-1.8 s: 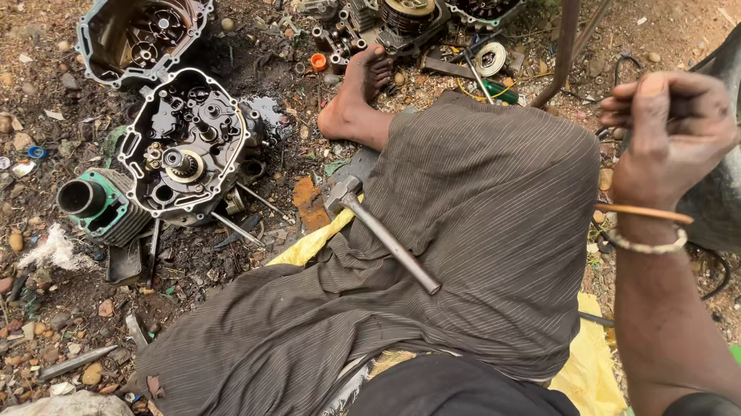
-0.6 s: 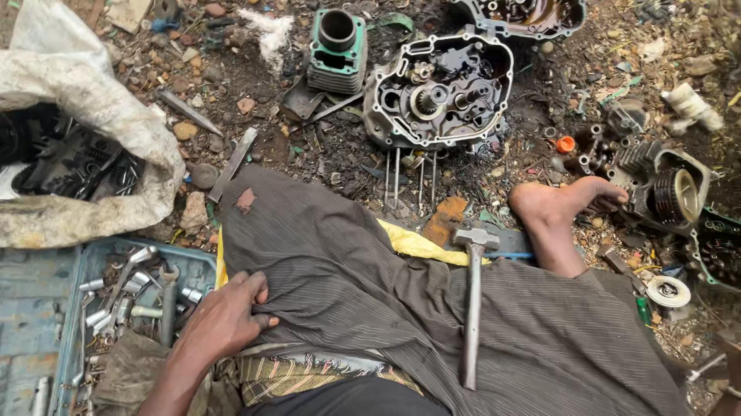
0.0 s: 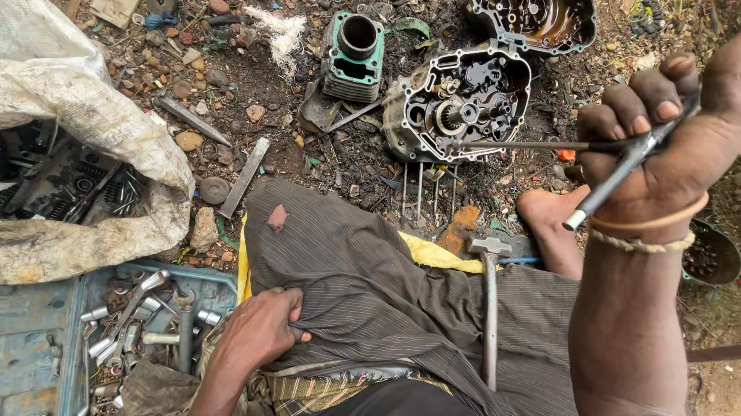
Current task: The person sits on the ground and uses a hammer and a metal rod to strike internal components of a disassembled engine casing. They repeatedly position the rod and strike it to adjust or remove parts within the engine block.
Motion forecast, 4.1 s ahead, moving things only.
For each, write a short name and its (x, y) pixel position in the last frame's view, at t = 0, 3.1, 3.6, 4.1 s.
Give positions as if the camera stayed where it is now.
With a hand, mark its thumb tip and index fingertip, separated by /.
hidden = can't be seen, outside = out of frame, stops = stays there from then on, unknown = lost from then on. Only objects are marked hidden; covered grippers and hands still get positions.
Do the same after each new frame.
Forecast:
T-handle socket wrench: (579, 146) (533, 61) (515, 60) (613, 25)
right hand: (738, 66)/(689, 93) (580, 48)/(589, 50) (556, 75)/(568, 84) unknown

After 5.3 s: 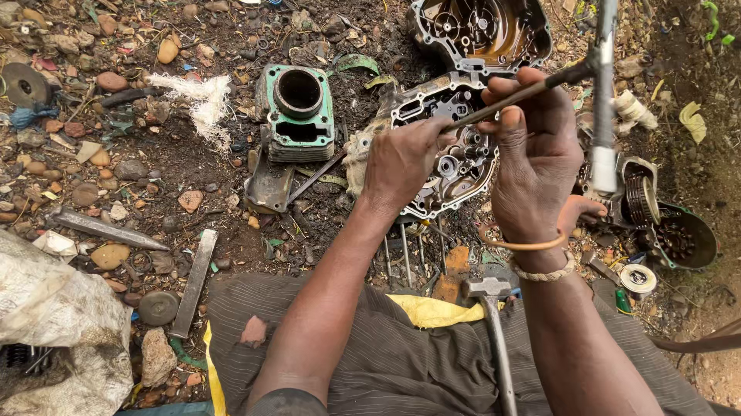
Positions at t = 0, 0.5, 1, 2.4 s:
T-handle socket wrench: (527, 92) (533, 112) (534, 107) (608, 186)
left hand: (450, 140)/(446, 125) (462, 150)/(453, 116) (459, 145)/(454, 125) (432, 142)/(420, 134)
right hand: (504, 119)/(522, 88) (495, 118)/(509, 103) (491, 125)/(518, 85) (650, 199)/(665, 202)

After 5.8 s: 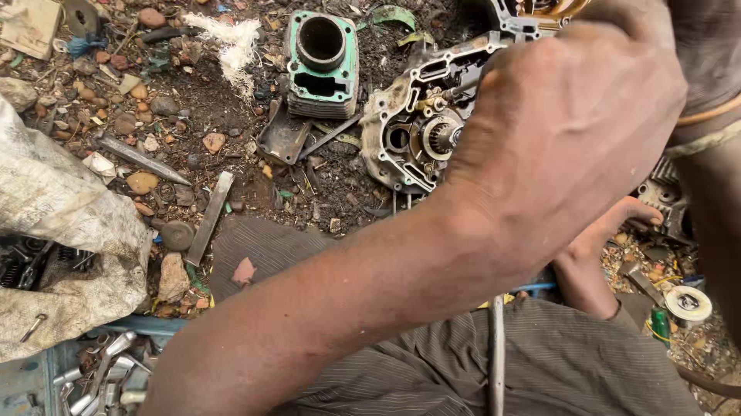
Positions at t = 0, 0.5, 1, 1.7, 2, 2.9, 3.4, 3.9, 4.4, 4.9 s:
T-handle socket wrench: hidden hidden (601, 34) (613, 66) (611, 58) (603, 62) (604, 65) (616, 67) (610, 74) (660, 262)
left hand: (633, 93)/(586, 45) (470, 169)/(466, 163) (486, 93)/(510, 70) (517, 103)/(513, 67) (416, 2)/outside (412, 12)/outside (431, 29)/(423, 15) (466, 116)/(458, 100) (461, 101)/(450, 99) (478, 69)/(459, 65)
right hand: (572, 196)/(607, 161) (557, 178)/(582, 158) outside (583, 64)/(615, 43) (575, 62)/(612, 30) (580, 61)/(611, 34) (575, 63)/(613, 31) (583, 68)/(631, 32) (578, 60)/(601, 46) (703, 279)/(711, 275)

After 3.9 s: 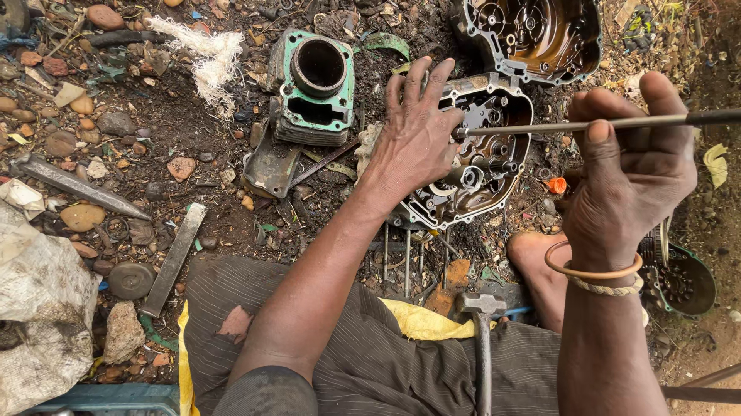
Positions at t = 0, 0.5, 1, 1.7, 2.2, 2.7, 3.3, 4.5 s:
T-handle socket wrench: (619, 124) (619, 132) (648, 304) (617, 353) (574, 371) (562, 365) (555, 364) (546, 357)
small metal engine part: hidden hidden hidden (434, 132) (420, 121) (417, 123) (424, 117) (551, 165)
left hand: (455, 148)/(448, 131) (452, 133)/(441, 131) (476, 106)/(457, 101) outside (399, 117)/(392, 104) (389, 106)/(384, 105) (386, 113)/(387, 111) (472, 165)/(490, 101)
right hand: (590, 122)/(634, 93) (592, 116)/(610, 104) (689, 323)/(693, 318) (633, 354)/(632, 352) (591, 369)/(587, 370) (571, 359)/(568, 357) (554, 354)/(549, 352) (541, 346)/(540, 338)

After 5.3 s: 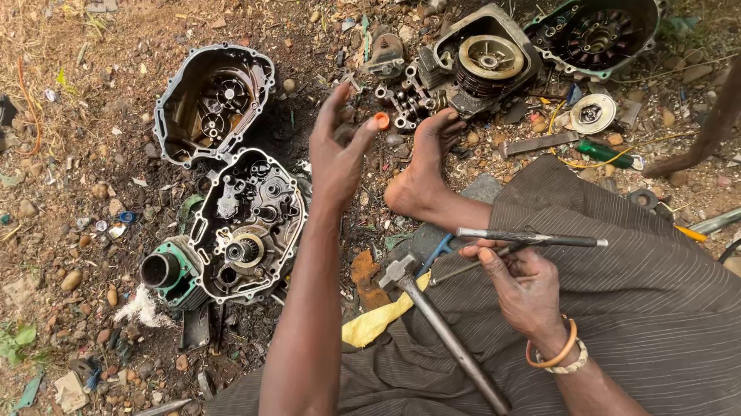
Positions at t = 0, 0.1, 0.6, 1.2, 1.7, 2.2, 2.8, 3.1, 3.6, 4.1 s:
T-handle socket wrench: (500, 253) (494, 254) (503, 242) (497, 230) (493, 258) (486, 264) (445, 309) (553, 136) (587, 127) (554, 159)
left hand: (373, 124)/(338, 87) (321, 185)/(291, 154) outside outside outside outside/(275, 415) (311, 389)/(308, 375) outside/(289, 408) (292, 380)/(290, 369) (226, 306)/(227, 297)
right hand: (484, 254)/(480, 247) (484, 251)/(481, 244) (496, 223)/(498, 220) (529, 196)/(518, 200) (489, 233)/(491, 228) (476, 231)/(474, 215) (431, 297)/(422, 272) (559, 156)/(553, 123) (602, 125)/(598, 110) (303, 265)/(293, 223)

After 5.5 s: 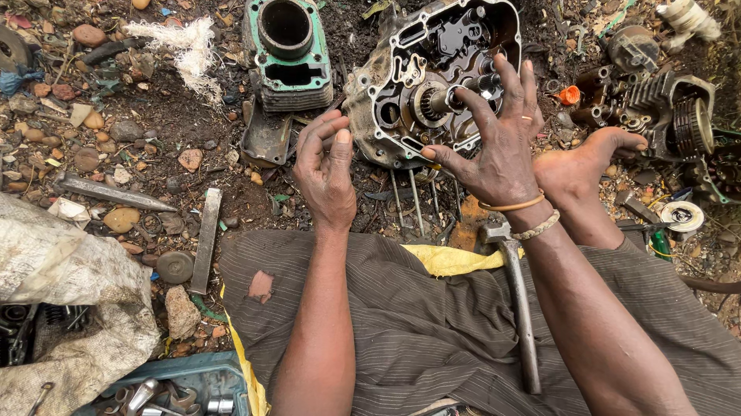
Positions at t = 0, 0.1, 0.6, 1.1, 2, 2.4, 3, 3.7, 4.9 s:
metal-handled hammer: (519, 303) (519, 303) (519, 303) (519, 303) (519, 303) (519, 303) (500, 285) (514, 287) (492, 279)
flat steel chisel bar: (206, 240) (206, 240) (206, 240) (206, 240) (206, 240) (206, 240) (205, 212) (165, 218) (371, 226)
left hand: (341, 135)/(345, 122) (342, 136)/(346, 123) (339, 135)/(344, 124) (304, 209)/(296, 191) outside (187, 392)/(174, 388) (209, 200)/(192, 194) (172, 199)/(146, 194) (341, 221)/(343, 208)
right hand: (422, 159)/(457, 100) (421, 161)/(449, 104) (478, 166)/(492, 107) (505, 182)/(539, 119) outside (427, 326)/(423, 303) (486, 282)/(506, 251) (500, 272)/(479, 251) (485, 252)/(462, 239)

